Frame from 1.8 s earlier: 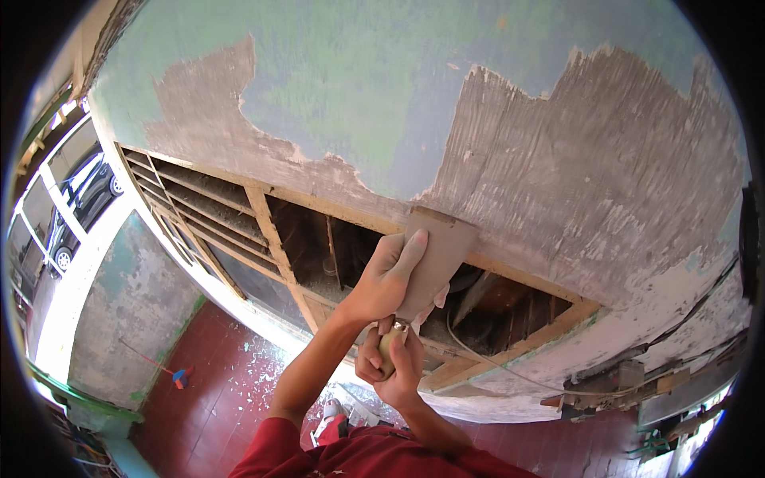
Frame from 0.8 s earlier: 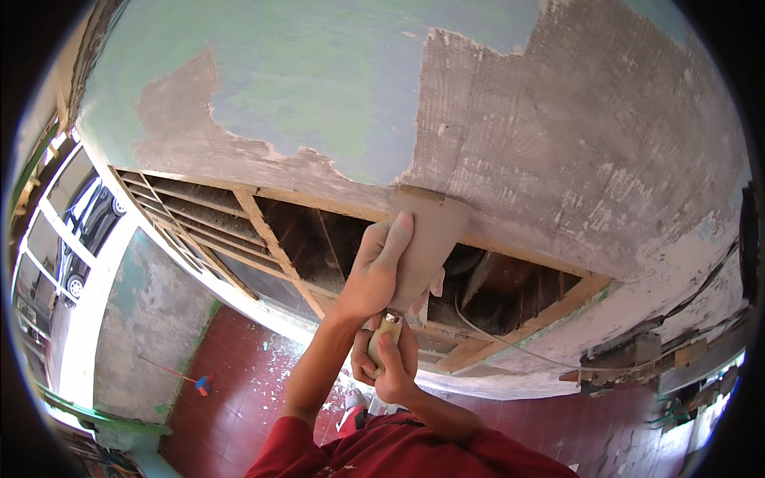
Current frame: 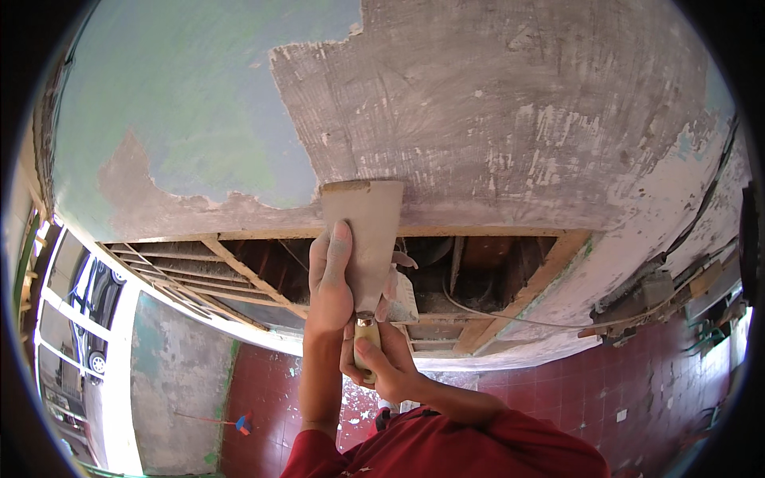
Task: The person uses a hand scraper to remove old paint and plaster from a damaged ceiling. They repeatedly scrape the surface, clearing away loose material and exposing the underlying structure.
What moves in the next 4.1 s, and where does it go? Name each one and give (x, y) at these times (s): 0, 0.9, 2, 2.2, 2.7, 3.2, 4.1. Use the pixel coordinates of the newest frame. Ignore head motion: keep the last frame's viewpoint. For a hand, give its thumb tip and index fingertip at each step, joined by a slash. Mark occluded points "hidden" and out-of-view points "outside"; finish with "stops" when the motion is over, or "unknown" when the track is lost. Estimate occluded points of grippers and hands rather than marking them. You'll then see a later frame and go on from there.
wide metal scraper with pale yellow handle: (366, 277) (369, 276) (371, 277) (370, 279) (368, 255) (374, 272) (369, 270)
left hand: (337, 218)/(374, 233) (337, 223)/(387, 229) (346, 218)/(390, 236) (347, 221)/(389, 250) (338, 185)/(385, 213) (347, 207)/(394, 240) (343, 203)/(392, 238)
right hand: (357, 341)/(345, 339) (357, 343)/(347, 338) (362, 343)/(349, 335) (364, 342)/(349, 334) (363, 323)/(348, 314) (373, 334)/(356, 326) (362, 337)/(351, 326)

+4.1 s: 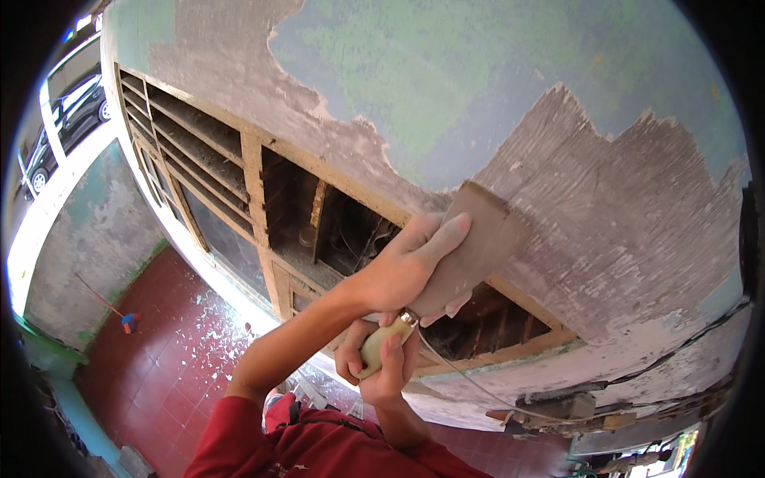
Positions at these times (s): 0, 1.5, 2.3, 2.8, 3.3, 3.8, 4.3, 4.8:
wide metal scraper with pale yellow handle: (440, 281) (442, 278) (442, 282) (442, 277) (422, 298) (388, 307) (395, 313) (402, 316)
left hand: (463, 214)/(471, 266) (472, 203)/(477, 242) (466, 208)/(472, 259) (471, 208)/(477, 248) (249, 391)/(251, 381) (236, 408)/(224, 385) (240, 421)/(220, 399) (234, 392)/(228, 369)
right hand: (390, 335)/(380, 320) (392, 329)/(377, 313) (393, 332)/(378, 319) (390, 329)/(376, 315) (406, 363)/(391, 351) (375, 371)/(364, 360) (379, 375)/(368, 365) (383, 378)/(371, 367)

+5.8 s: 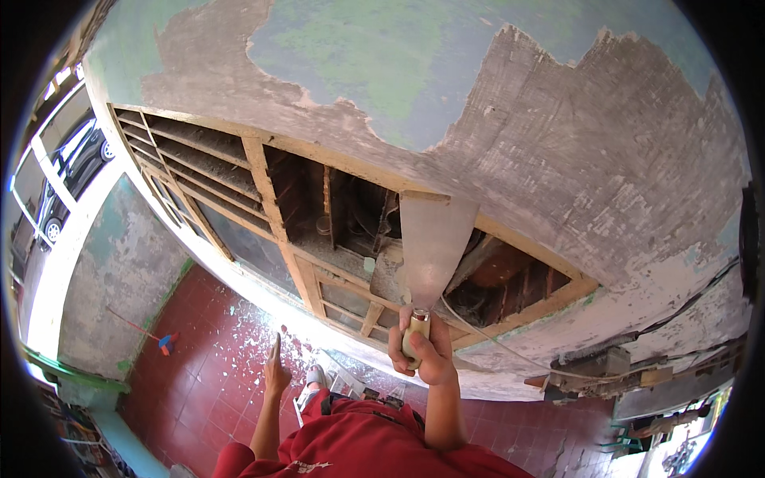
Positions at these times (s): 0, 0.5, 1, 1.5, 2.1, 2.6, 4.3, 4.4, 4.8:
wide metal scraper with pale yellow handle: (427, 274) (469, 245) (448, 232) (447, 234) (438, 233) (439, 229) (440, 233) (441, 229) (455, 209)
left hand: (281, 368)/(276, 334) (360, 290)/(344, 235) (455, 218)/(485, 189) (456, 229)/(480, 183) (454, 249)/(473, 184) (455, 246)/(476, 179) (453, 223)/(478, 179) (455, 219)/(480, 175) (471, 195)/(498, 153)
right hand: (413, 332)/(401, 324) (442, 299)/(424, 290) (419, 285)/(402, 276) (418, 289)/(400, 279) (398, 294)/(390, 273) (397, 289)/(387, 272) (402, 288)/(389, 276) (402, 286)/(389, 274) (413, 277)/(400, 261)

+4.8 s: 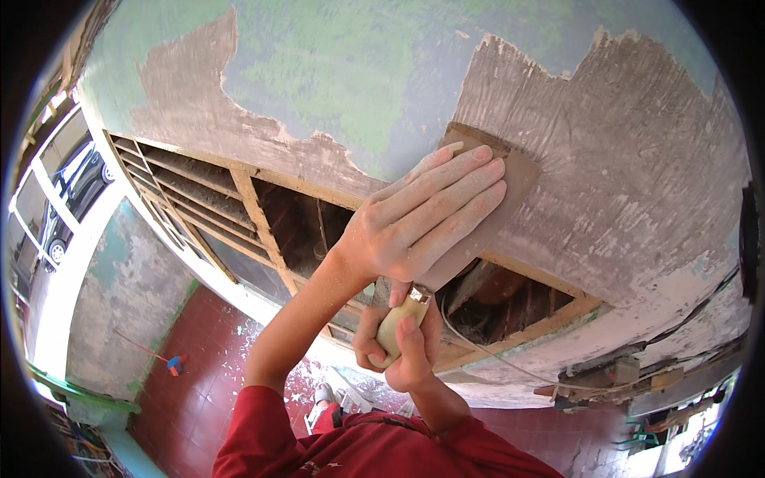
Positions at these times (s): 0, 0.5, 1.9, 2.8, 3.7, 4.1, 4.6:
wide metal scraper with pale yellow handle: (445, 245) (437, 257) (431, 263) (434, 257) (432, 260) (430, 254) (427, 256)
left hand: (462, 229)/(489, 182) (452, 231)/(476, 191) (448, 235)/(474, 196) (450, 233)/(477, 193) (448, 232)/(474, 193) (449, 227)/(478, 190) (449, 225)/(477, 190)
right hand: (404, 317)/(391, 299) (396, 320)/(383, 305) (392, 317)/(378, 305) (395, 317)/(379, 305) (392, 319)/(379, 302) (388, 317)/(374, 303) (386, 315)/(374, 300)

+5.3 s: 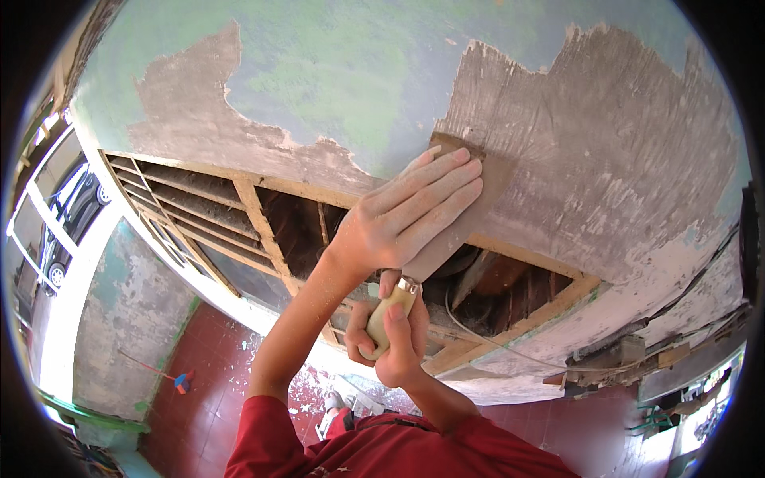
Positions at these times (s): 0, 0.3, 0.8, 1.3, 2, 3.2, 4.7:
wide metal scraper with pale yellow handle: (430, 244) (429, 239) (436, 231) (448, 223) (431, 229) (444, 240) (440, 211)
left hand: (449, 205)/(475, 171) (448, 202)/(474, 169) (454, 197)/(481, 162) (464, 186)/(493, 150) (453, 195)/(476, 161) (459, 197)/(484, 162) (462, 170)/(486, 134)
right hand: (394, 296)/(380, 285) (393, 296)/(377, 285) (396, 294)/(379, 282) (416, 284)/(392, 272) (394, 294)/(380, 280) (412, 295)/(392, 283) (402, 278)/(383, 265)

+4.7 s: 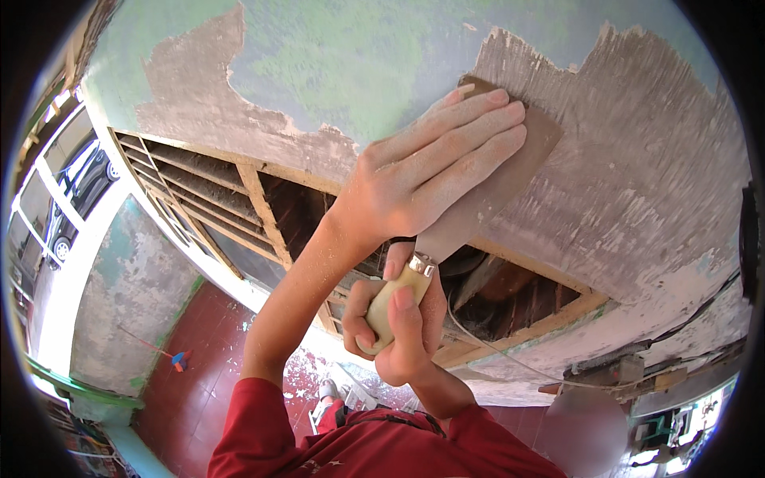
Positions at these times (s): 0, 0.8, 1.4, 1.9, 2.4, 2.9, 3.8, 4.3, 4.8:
wide metal scraper with pale yellow handle: (451, 215) (449, 204) (451, 197) (448, 210) (466, 182) (461, 204) (463, 186) (466, 183) (464, 207)
left hand: (478, 172)/(508, 135) (485, 148)/(516, 115) (491, 141)/(525, 112) (480, 142)/(516, 114) (493, 128)/(532, 91) (496, 153)/(527, 112) (490, 131)/(532, 93) (494, 129)/(538, 88) (497, 140)/(540, 104)
right hand: (403, 285)/(385, 268) (402, 273)/(379, 260) (394, 261)/(375, 254) (392, 268)/(373, 257) (420, 251)/(397, 242) (431, 262)/(395, 247) (419, 252)/(384, 233) (428, 248)/(389, 228) (428, 255)/(392, 237)

